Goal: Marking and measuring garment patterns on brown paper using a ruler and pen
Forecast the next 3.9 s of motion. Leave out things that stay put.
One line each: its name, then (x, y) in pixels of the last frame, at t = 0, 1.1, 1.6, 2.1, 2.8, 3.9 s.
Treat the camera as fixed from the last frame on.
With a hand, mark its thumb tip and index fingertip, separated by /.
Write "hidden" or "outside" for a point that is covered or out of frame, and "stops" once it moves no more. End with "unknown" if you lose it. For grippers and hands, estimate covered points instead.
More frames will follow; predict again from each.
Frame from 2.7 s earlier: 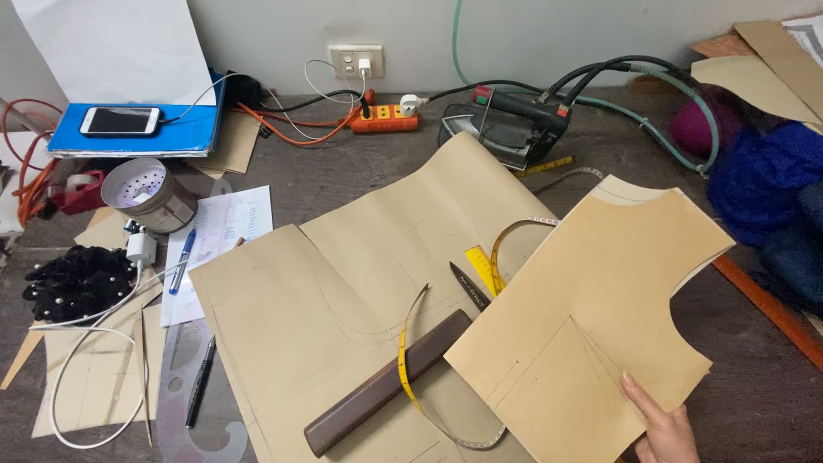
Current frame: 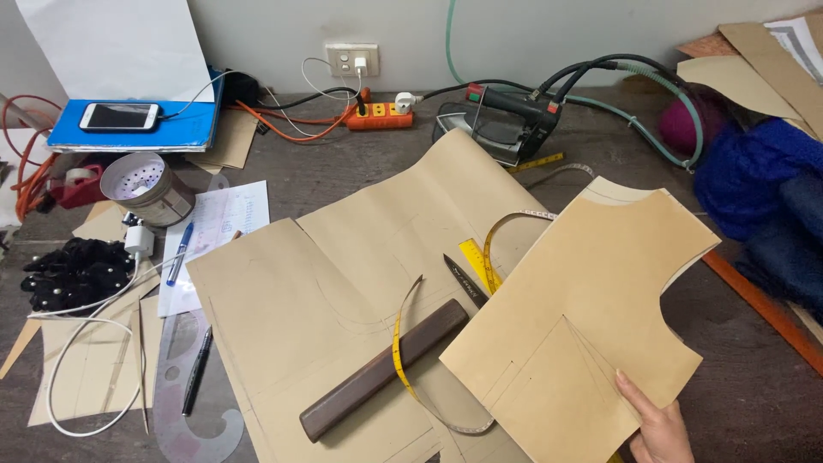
tan bodice pattern pieces: (581, 322) (579, 324) (651, 313) (713, 293) (697, 329) (638, 312)
yellow and white measuring tape: (487, 251) (487, 251) (487, 251) (487, 251) (491, 248) (499, 230)
right hand: (618, 376)/(638, 343) (617, 374)/(633, 344) (702, 355)/(706, 339) (774, 330)/(778, 310) (764, 349)/(754, 338) (696, 325)/(697, 317)

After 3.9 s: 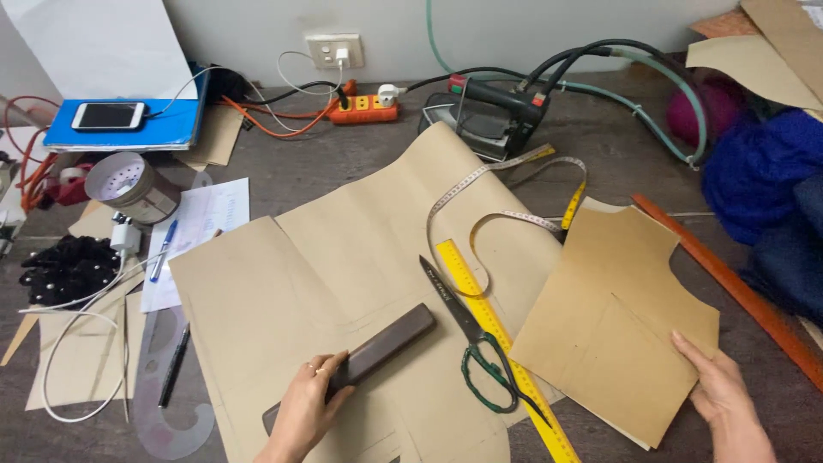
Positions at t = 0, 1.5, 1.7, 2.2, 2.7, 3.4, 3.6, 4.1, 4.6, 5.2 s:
right hand: (675, 337)/(680, 326) (393, 365)/(396, 363) stops

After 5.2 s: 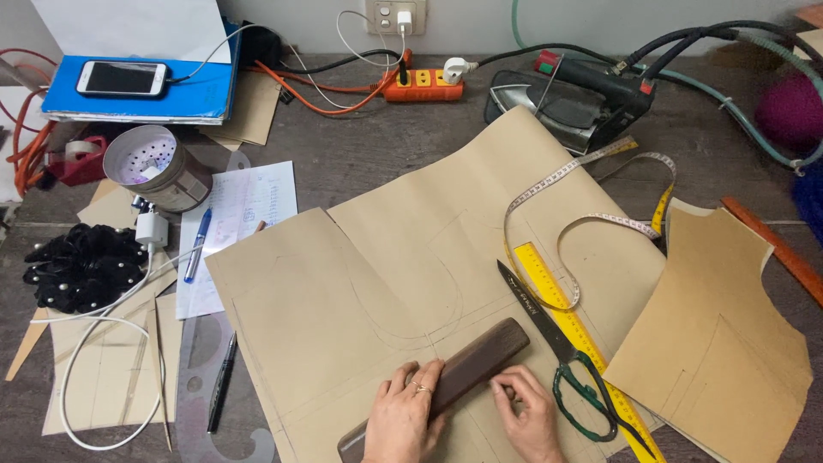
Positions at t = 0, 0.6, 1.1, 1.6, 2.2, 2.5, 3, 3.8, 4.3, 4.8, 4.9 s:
left hand: (446, 415)/(438, 361) (444, 418)/(440, 362) (372, 382)/(365, 358) (258, 386)/(239, 372) (248, 382)/(243, 372) (255, 385)/(248, 371) (249, 354)/(226, 343) (258, 352)/(243, 341) (255, 353)/(241, 345) (260, 349)/(239, 337) (261, 349)/(239, 336)
right hand: (497, 385)/(492, 386) (510, 369)/(514, 353) (452, 408)/(441, 363) (450, 411)/(439, 363) (450, 410)/(439, 362) (452, 409)/(440, 363) (451, 410)/(438, 361) (462, 404)/(441, 361) (466, 403)/(443, 361) stops

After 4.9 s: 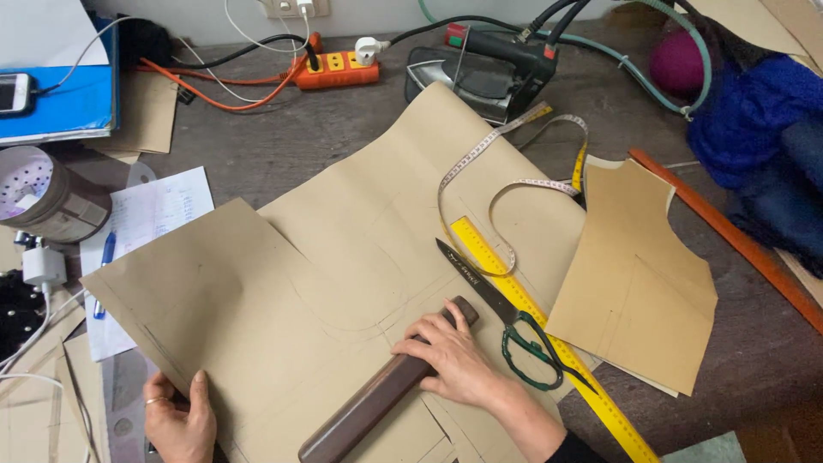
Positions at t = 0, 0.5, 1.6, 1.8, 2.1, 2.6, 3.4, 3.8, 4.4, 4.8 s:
left hand: (199, 376)/(171, 367) (200, 375)/(173, 367) (202, 377)/(172, 368) (202, 377)/(172, 367) (202, 378)/(176, 369) (200, 378)/(175, 367) (201, 370)/(176, 360) (201, 369)/(175, 360) (202, 369)/(174, 356) (194, 370)/(140, 363)

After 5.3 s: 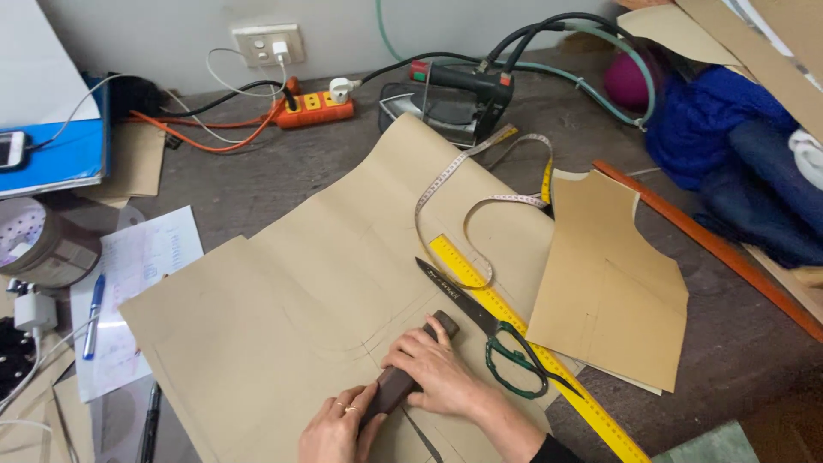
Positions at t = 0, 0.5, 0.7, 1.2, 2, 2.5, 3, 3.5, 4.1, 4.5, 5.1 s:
tan bodice pattern pieces: (608, 277) (608, 277) (613, 277) (616, 301) (253, 343) (257, 341) (254, 342) (250, 341) (243, 358) stops
left hand: (382, 415)/(373, 383) (382, 412)/(373, 378) (383, 413)/(375, 378) (401, 424)/(383, 382) (184, 422)/(115, 417) (157, 449)/(157, 436) (147, 451)/(146, 446) (187, 444)/(180, 446) outside stops
right hand: (408, 398)/(386, 368) (681, 284)/(716, 286) (681, 288)/(690, 300) (688, 261)/(679, 246) (354, 334)/(348, 315) (340, 377)/(335, 359) (340, 378)/(333, 359) (331, 381)/(327, 365) (317, 433)/(320, 403) (311, 431)/(317, 387) (309, 430)/(317, 386)

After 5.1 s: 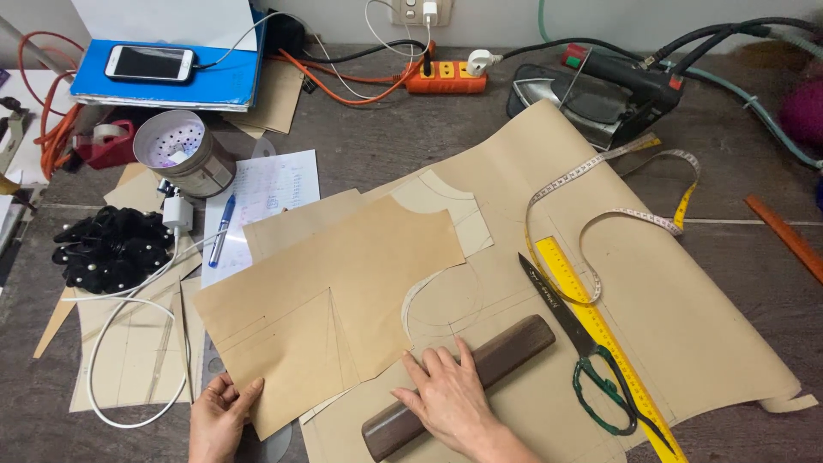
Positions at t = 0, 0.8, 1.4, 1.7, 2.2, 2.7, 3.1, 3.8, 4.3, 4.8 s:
tan bodice pattern pieces: (327, 305) (327, 305) (327, 305) (326, 305) (327, 305) (326, 304) (327, 304) (328, 305) (332, 306) (347, 307)
left hand: (256, 383)/(251, 377) (257, 382)/(251, 378) (257, 382)/(251, 378) (256, 382)/(250, 377) (256, 381)/(252, 376) (256, 382)/(250, 377) (257, 382)/(250, 377) (261, 385)/(258, 369) (264, 386)/(276, 385) (285, 387)/(294, 401)

